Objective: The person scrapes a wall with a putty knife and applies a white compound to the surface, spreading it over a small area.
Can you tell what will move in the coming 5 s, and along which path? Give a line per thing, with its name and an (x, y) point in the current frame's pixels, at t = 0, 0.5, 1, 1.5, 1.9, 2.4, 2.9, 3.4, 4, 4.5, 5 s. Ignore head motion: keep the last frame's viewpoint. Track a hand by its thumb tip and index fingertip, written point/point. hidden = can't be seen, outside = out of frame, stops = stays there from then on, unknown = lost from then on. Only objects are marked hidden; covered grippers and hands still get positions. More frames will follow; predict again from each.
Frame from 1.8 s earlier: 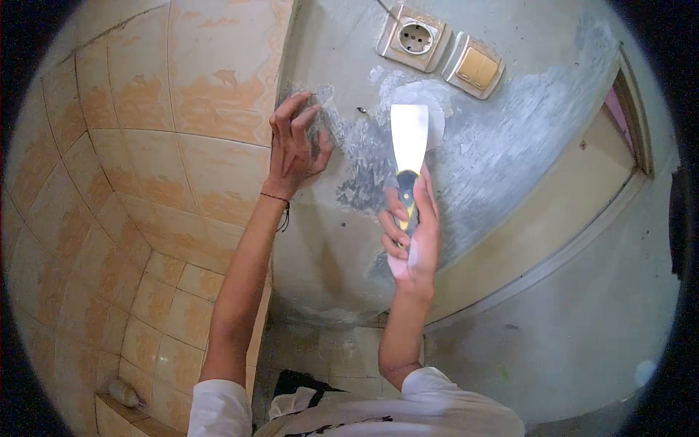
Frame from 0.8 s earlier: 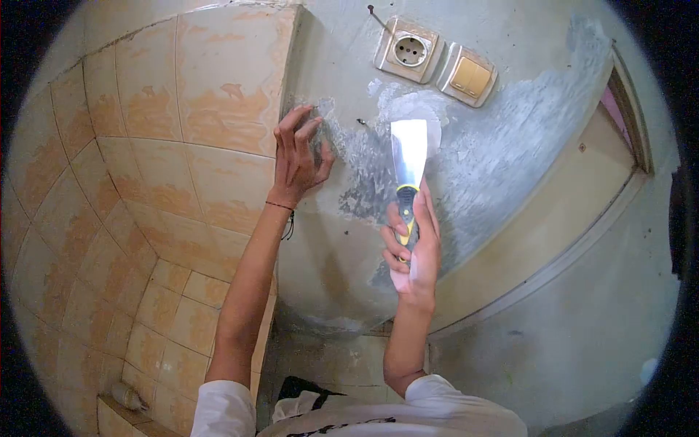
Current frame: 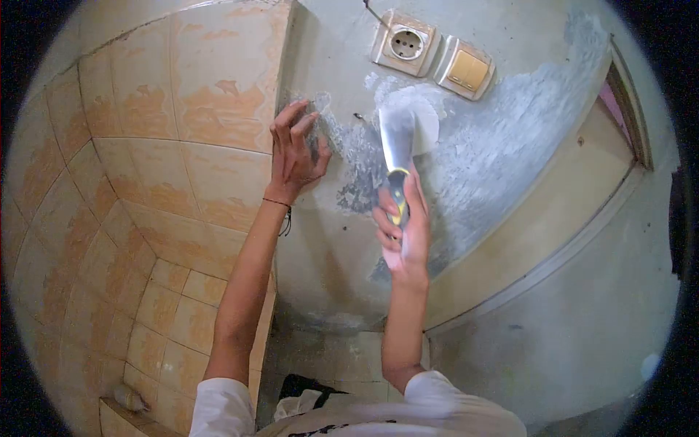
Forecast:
putty knife with grey and yellow handle: (399, 167) (409, 182) (397, 175) (395, 176) (393, 181) (411, 203) (409, 183) (396, 185) (400, 193) (434, 218) (446, 226)
right hand: (414, 175)/(400, 156) (427, 192)/(413, 168) (412, 182)/(397, 162) (414, 182)/(396, 160) (411, 189)/(391, 194) (412, 214)/(407, 207) (407, 195)/(402, 189) (394, 195)/(388, 200) (399, 200)/(380, 211) (440, 226)/(416, 238) (450, 239)/(425, 244)

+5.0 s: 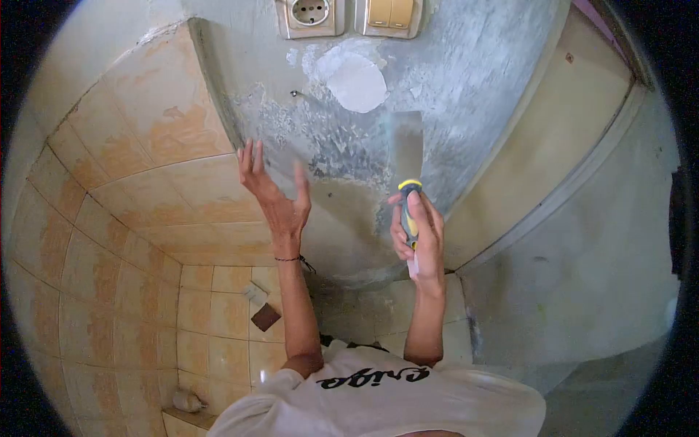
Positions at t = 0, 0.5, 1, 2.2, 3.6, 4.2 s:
putty knife with grey and yellow handle: (410, 179) (337, 171) (346, 148) (338, 141) (350, 141) (343, 137)
left hand: (293, 166)/(256, 143) (318, 167)/(255, 130) unknown
right hand: (415, 193)/(392, 202) (338, 185)/(329, 197) (343, 162)/(340, 176) (333, 159)/(334, 170) (349, 159)/(363, 129) (346, 156)/(360, 125)

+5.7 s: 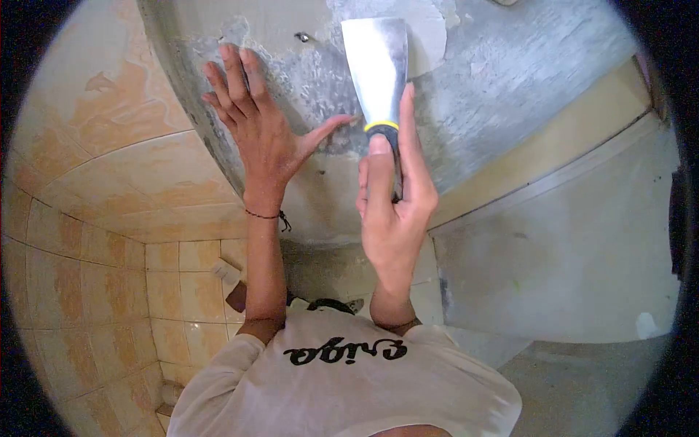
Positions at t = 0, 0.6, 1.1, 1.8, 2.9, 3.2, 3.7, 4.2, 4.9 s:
putty knife with grey and yellow handle: (381, 119) (381, 121) (385, 120) (381, 121) (374, 122) (390, 115) (384, 124) (384, 133) (381, 139)
right hand: (380, 143)/(407, 94) (379, 143)/(406, 93) (384, 147)/(409, 99) (376, 147)/(397, 105) (379, 146)/(405, 101) (381, 144)/(413, 96) (381, 151)/(406, 107) (384, 160)/(399, 125) (378, 164)/(395, 125)

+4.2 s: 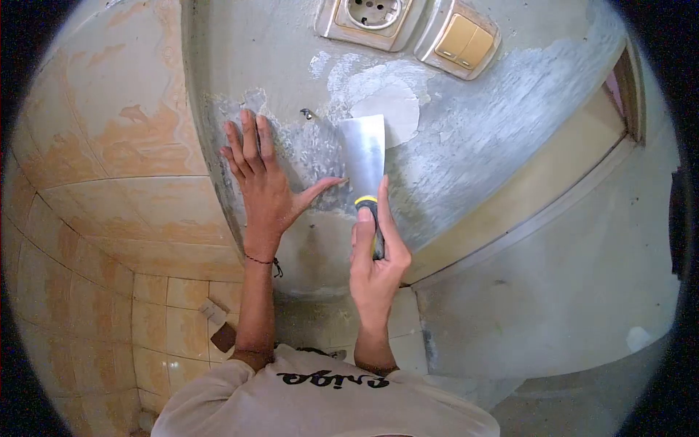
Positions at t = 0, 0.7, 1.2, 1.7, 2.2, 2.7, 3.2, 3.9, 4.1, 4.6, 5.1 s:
putty knife with grey and yellow handle: (366, 193) (364, 198) (357, 197) (364, 197) (365, 195) (356, 197) (355, 198) (354, 198) (353, 198) (351, 198) (352, 190)
right hand: (365, 216)/(378, 187) (360, 219)/(375, 187) (360, 219)/(378, 186) (369, 206)/(376, 168) (364, 194)/(352, 202) (351, 199)/(349, 206) (351, 198)/(347, 210) (349, 198)/(347, 210) (349, 199)/(345, 211) (347, 200)/(341, 209) (346, 194)/(340, 206)

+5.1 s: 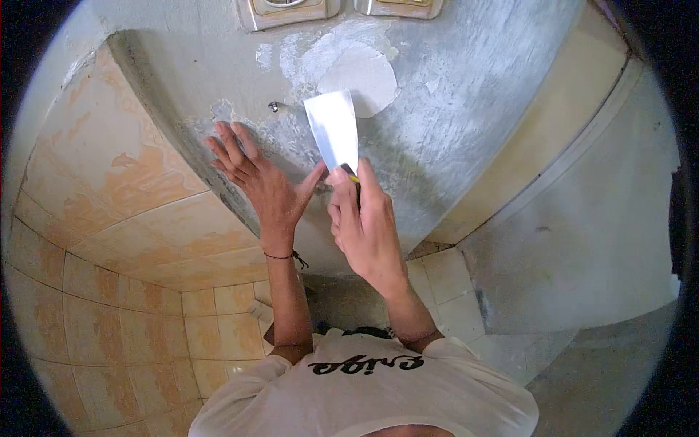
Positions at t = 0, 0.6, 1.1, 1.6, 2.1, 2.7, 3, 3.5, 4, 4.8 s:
putty knife with grey and yellow handle: (343, 168) (339, 166) (362, 182) (345, 179) (348, 181) (348, 178) (350, 180) (351, 177) (349, 182) (345, 177)
right hand: (335, 175)/(338, 186) (333, 172)/(333, 182) (375, 194)/(355, 154) (364, 186)/(340, 152) (365, 187)/(344, 159) (367, 186)/(345, 155) (368, 189)/(350, 158) (369, 184)/(346, 155) (366, 192)/(345, 158) (362, 188)/(343, 156)

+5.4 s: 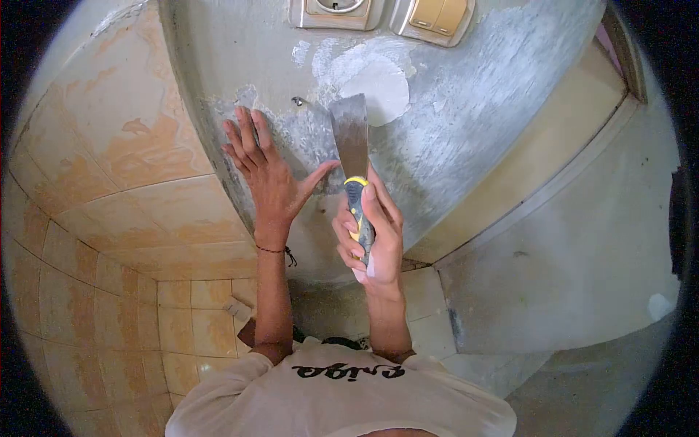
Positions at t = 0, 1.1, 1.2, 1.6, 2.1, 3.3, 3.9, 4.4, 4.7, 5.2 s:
right hand: (371, 186)/(354, 154) (381, 186)/(361, 156) (377, 182)/(357, 152) (379, 184)/(359, 156) (378, 179)/(356, 153) (380, 190)/(360, 164) (381, 192)/(364, 166) (380, 188)/(361, 162) (378, 178)/(357, 151) (377, 173)/(357, 145)

